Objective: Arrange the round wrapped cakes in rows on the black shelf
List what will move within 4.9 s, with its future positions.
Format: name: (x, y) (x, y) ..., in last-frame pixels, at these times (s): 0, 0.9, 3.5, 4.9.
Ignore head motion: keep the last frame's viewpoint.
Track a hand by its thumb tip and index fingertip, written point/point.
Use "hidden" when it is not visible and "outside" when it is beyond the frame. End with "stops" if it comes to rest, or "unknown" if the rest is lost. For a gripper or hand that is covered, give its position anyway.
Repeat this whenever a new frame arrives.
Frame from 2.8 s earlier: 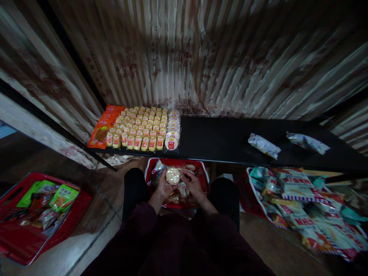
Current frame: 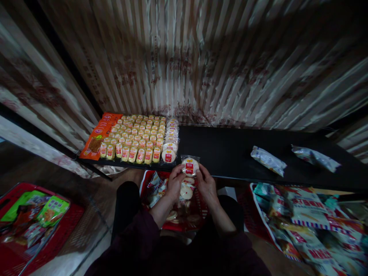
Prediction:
round wrapped cake with red label: (190, 167) (193, 142) (185, 123) (183, 125)
left hand: (186, 175)/(185, 166) (193, 151)/(192, 143) (192, 125)/(191, 124) unknown
right hand: (198, 169)/(197, 164) (198, 146)/(197, 142) (190, 129)/(188, 126) (195, 147)/(192, 143)

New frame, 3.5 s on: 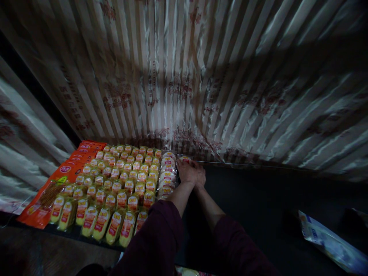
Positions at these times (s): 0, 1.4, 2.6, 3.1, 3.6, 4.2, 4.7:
round wrapped cake with red label: hidden hidden hidden hidden (176, 275) outside outside
right hand: (192, 168)/(189, 162) (202, 210)/(197, 199) outside/(199, 257) outside/(196, 255) outside/(188, 270) outside/(187, 274) unknown

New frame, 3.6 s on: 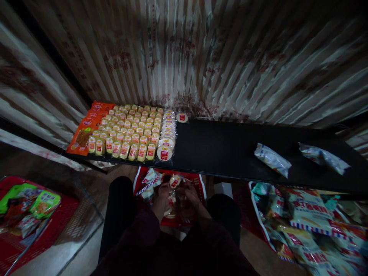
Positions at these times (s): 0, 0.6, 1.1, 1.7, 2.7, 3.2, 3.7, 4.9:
round wrapped cake with red label: (175, 181) (175, 183) (175, 186) (173, 189) (178, 188) (182, 188) (181, 187) (169, 193)
left hand: (171, 185)/(170, 184) (173, 189)/(169, 189) (174, 190)/(172, 188) (168, 187)/(167, 187) (169, 186)/(171, 186) (173, 187)/(175, 185) (177, 188)/(178, 184) unknown

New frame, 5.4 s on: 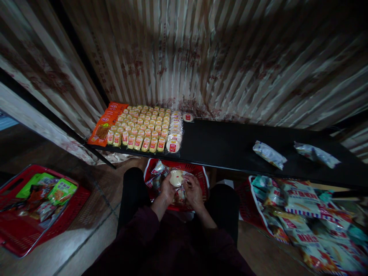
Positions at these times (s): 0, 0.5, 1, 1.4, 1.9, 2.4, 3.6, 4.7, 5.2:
round wrapped cake with red label: (177, 179) (178, 175) (184, 177) (187, 173) (192, 165) (193, 156) (198, 134) (194, 121) (193, 117)
right hand: (183, 181)/(182, 178) (181, 182)/(179, 177) (188, 180)/(185, 179) (193, 177)/(192, 173) (197, 169)/(197, 165) (198, 161)/(199, 157) (200, 141)/(202, 138) (197, 128)/(198, 124) (196, 124)/(195, 121)

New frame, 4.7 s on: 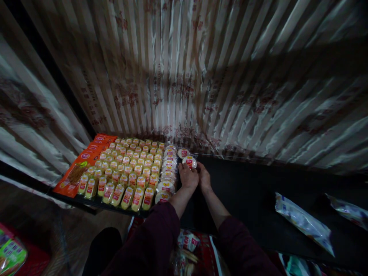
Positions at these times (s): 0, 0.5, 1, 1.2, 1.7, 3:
round wrapped cake with red label: (189, 163) (187, 157) (186, 157) (186, 157) (185, 156) (183, 158)
left hand: (192, 170)/(189, 162) (191, 164)/(190, 156) (191, 164)/(191, 158) (191, 165)/(192, 160) (188, 164)/(190, 161) (194, 186)/(196, 182)
right hand: (193, 169)/(194, 163) (192, 164)/(191, 158) (191, 164)/(191, 158) (190, 164)/(191, 158) (190, 164)/(190, 158) (193, 185)/(190, 179)

